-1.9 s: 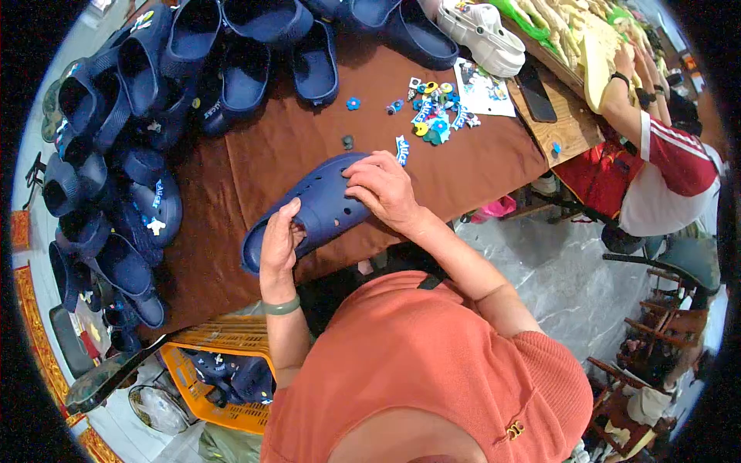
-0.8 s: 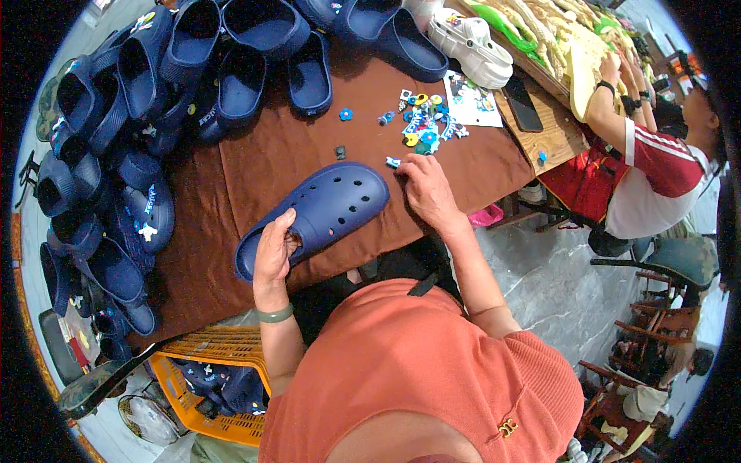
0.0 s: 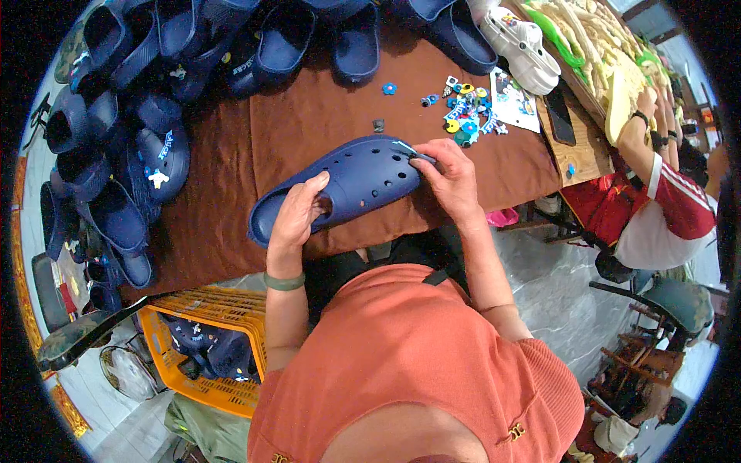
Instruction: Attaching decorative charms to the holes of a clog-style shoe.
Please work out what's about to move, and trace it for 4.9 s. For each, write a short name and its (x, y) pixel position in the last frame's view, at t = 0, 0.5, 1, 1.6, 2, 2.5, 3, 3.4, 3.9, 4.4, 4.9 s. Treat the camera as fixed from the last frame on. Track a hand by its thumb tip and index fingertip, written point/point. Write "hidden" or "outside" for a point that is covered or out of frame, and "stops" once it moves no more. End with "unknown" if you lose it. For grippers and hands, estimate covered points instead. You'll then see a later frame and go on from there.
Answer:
blue and white Alice banner charm: (411, 152) (386, 151) (386, 148) (392, 154) stops
round yellow charm: hidden hidden hidden hidden hidden hidden hidden (446, 129) (446, 129) (452, 131) (401, 183)
left hand: (323, 172)/(322, 195) (321, 170)/(321, 191) (322, 166)/(326, 185) (325, 170)/(329, 189) (321, 169)/(331, 183) (325, 171)/(335, 187) (320, 164)/(321, 185) (319, 173)/(314, 194) (320, 170)/(318, 190) (324, 170)/(325, 191) (323, 174)/(325, 195)
right hand: (415, 163)/(416, 149) (398, 172)/(396, 155) (396, 169)/(392, 153) (410, 172)/(411, 154) (407, 177)/(410, 165) (430, 141)/(445, 114) (487, 121)/(486, 116) (462, 131)/(470, 122) (469, 126)/(470, 117) (452, 135)/(453, 127) (402, 187)/(402, 177)

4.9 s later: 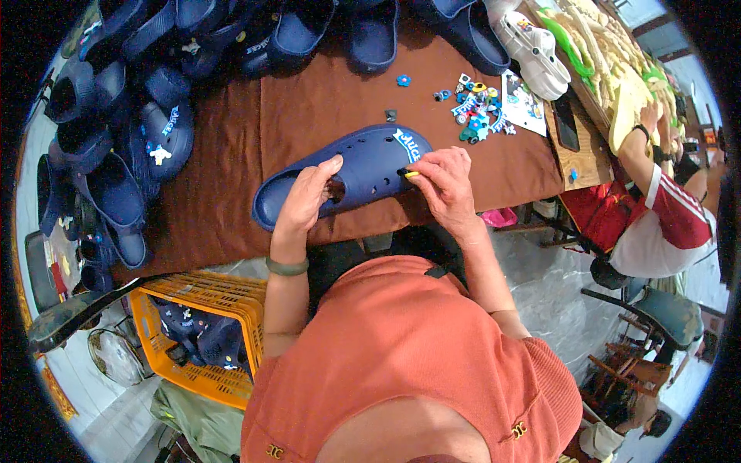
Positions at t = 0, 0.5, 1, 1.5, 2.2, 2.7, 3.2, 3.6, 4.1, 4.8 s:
round yellow charm: (411, 174) (396, 181) (388, 191) (385, 185) (370, 185) (358, 182) (363, 177) stops
left hand: (335, 159)/(335, 181) (333, 162)/(350, 171) (338, 155)/(342, 182) (377, 213)/(368, 202) (366, 195)/(350, 199) (359, 187)/(325, 178) (367, 175)/(346, 178) (371, 180)/(353, 179) stops
right hand: (412, 178)/(413, 168) (394, 186)/(398, 176) (388, 196)/(395, 186) (385, 187)/(395, 174) (382, 189)/(385, 184) (476, 162)/(477, 164) (463, 163)/(468, 166) stops

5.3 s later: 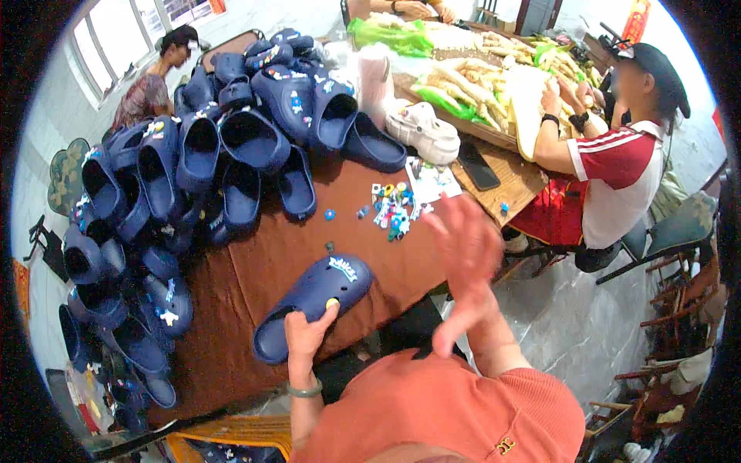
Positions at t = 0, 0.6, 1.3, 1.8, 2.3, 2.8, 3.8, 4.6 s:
navy blue clog: (313, 304) (308, 315) (304, 317) (302, 320) (302, 319) (307, 317) (298, 323) (301, 320)
round yellow charm: (332, 303) (332, 313) (335, 315) (335, 315) (336, 315) (336, 320) (335, 321) (338, 314)
small pink and white charm: hidden hidden (376, 245) (338, 298) stops
blue flower charm: hidden hidden (370, 238) (370, 238) (370, 238) (370, 238) (314, 278) (308, 286)
left hand: (334, 307)/(321, 308) (332, 319)/(320, 320) (338, 319)/(315, 335) (337, 318)/(322, 329) (337, 318)/(321, 335) (340, 325)/(324, 331) (341, 321)/(322, 331) (340, 317)/(318, 334)
right hand: (431, 350)/(455, 224) (399, 232)/(400, 225) (387, 247)/(380, 238) (354, 300)/(343, 293) (359, 310)/(343, 299) (358, 315)/(341, 303) (320, 283)/(317, 274) (316, 292)/(315, 286)

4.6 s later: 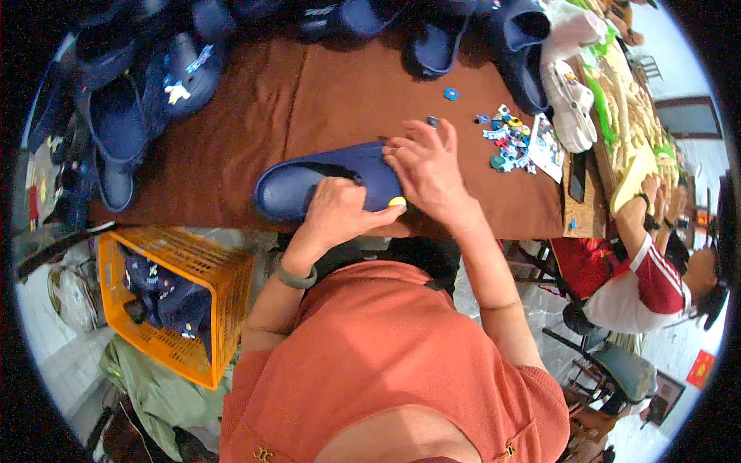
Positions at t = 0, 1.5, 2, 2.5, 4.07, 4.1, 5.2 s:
navy blue clog: (347, 181) (374, 182) (361, 183) (344, 186) (343, 194) (343, 191) (337, 159)
blue and white Alice banner charm: (434, 176) (434, 176) (434, 176) (434, 176) hidden hidden (381, 94)
round yellow charm: (397, 203) (384, 204) (393, 204) (394, 205) (391, 205) (390, 200) (373, 129)
small pink and white charm: (415, 196) (415, 196) (415, 196) (415, 196) (415, 196) (415, 196) (382, 113)
blue flower charm: (388, 150) (384, 152) (384, 152) (384, 152) (384, 152) (384, 152) (334, 108)
small white charm: hidden hidden (474, 119) (381, 146) (357, 160) (357, 160) (319, 123)
left hand: (397, 208)/(357, 209) (380, 209)/(368, 199) (392, 207)/(356, 209) (396, 208)/(358, 211) (394, 209)/(356, 206) (393, 205)/(352, 204) (279, 195)/(273, 182)
right hand: (389, 162)/(389, 154) (500, 141)/(505, 137) (476, 125)/(475, 117) (387, 151)/(385, 139) (406, 170)/(409, 144) (417, 165)/(422, 141) (439, 186)/(444, 173)

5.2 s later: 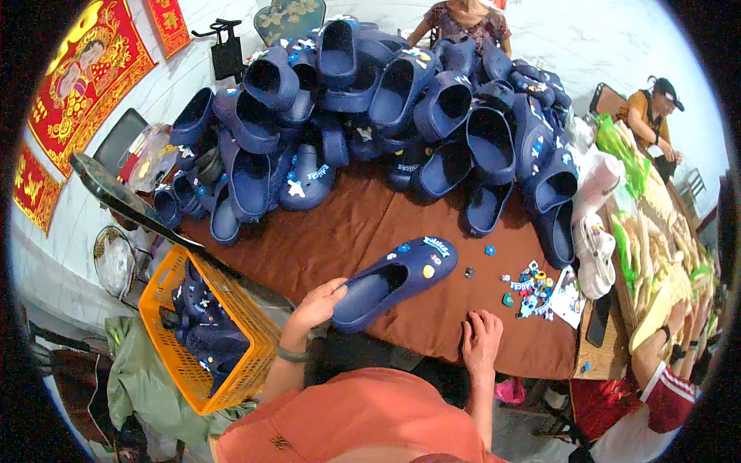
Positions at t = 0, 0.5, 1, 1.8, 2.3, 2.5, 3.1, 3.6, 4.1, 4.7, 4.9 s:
navy blue clog: (394, 281) (358, 169) (299, 30) (314, 43) (318, 51) stops
round yellow charm: (428, 271) (397, 120) hidden hidden hidden hidden hidden hidden hidden hidden hidden
small pink and white charm: (435, 259) (401, 105) hidden hidden hidden hidden hidden hidden hidden hidden hidden
left hand: (346, 295)/(345, 286) (307, 219)/(313, 186) (287, 45)/(291, 38) (311, 70)/(286, 52) (390, 253)/(389, 227) (392, 271)/(385, 231) (423, 266)/(399, 224) (430, 236)/(393, 223) (434, 246)/(418, 214) unknown
right hand: (468, 325)/(473, 315) (470, 322)/(475, 313) (463, 322)/(468, 313) (465, 320)/(470, 314) (462, 315)/(467, 309) (459, 312)/(464, 306) (467, 313)/(471, 308) (459, 316)/(465, 310) (466, 324)/(471, 316) (549, 193)/(534, 201) (539, 213)/(534, 212)

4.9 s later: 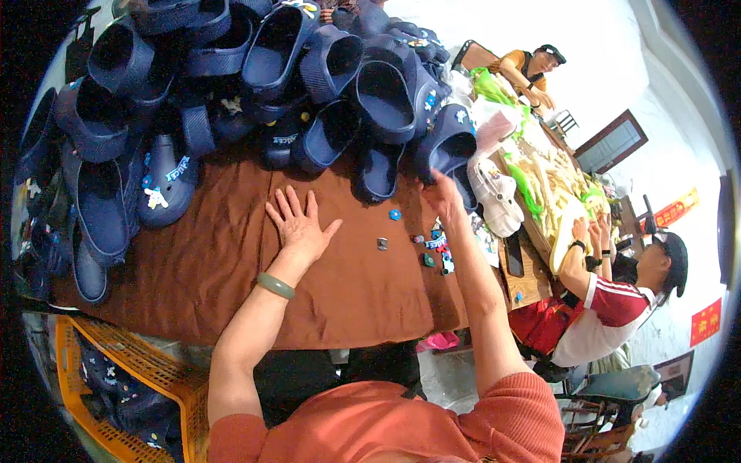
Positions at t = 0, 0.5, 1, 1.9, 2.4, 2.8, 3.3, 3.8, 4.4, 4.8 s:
navy blue clog: (447, 142) (412, 273) (361, 294) (350, 290) (357, 289) (350, 296) (351, 294) (357, 296) (350, 293) (348, 294)
white cartoon figure charm: hidden (458, 226) (402, 272) (394, 270) (409, 243) stops
blue and white Alice banner charm: hidden (423, 229) (364, 259) (358, 258) (367, 261) (367, 265) (353, 261) (373, 232) (409, 254) (409, 254)
left hand: (338, 221)/(307, 189) (367, 294)/(369, 252) (300, 271)/(302, 293) (349, 275)/(360, 268) (359, 283)/(366, 274) (360, 297)/(367, 289) (356, 294)/(365, 287) (365, 289)/(372, 280) (365, 272)/(373, 273) (364, 274)/(373, 275)
right hand: (428, 166)/(420, 166) (378, 319)/(373, 305) (391, 276)/(383, 235) (381, 279)/(374, 265) (406, 239)/(407, 229) (369, 282)/(352, 256) (359, 259)/(363, 261) (376, 237)/(372, 233) (382, 321)/(371, 266) (376, 287)/(373, 265)

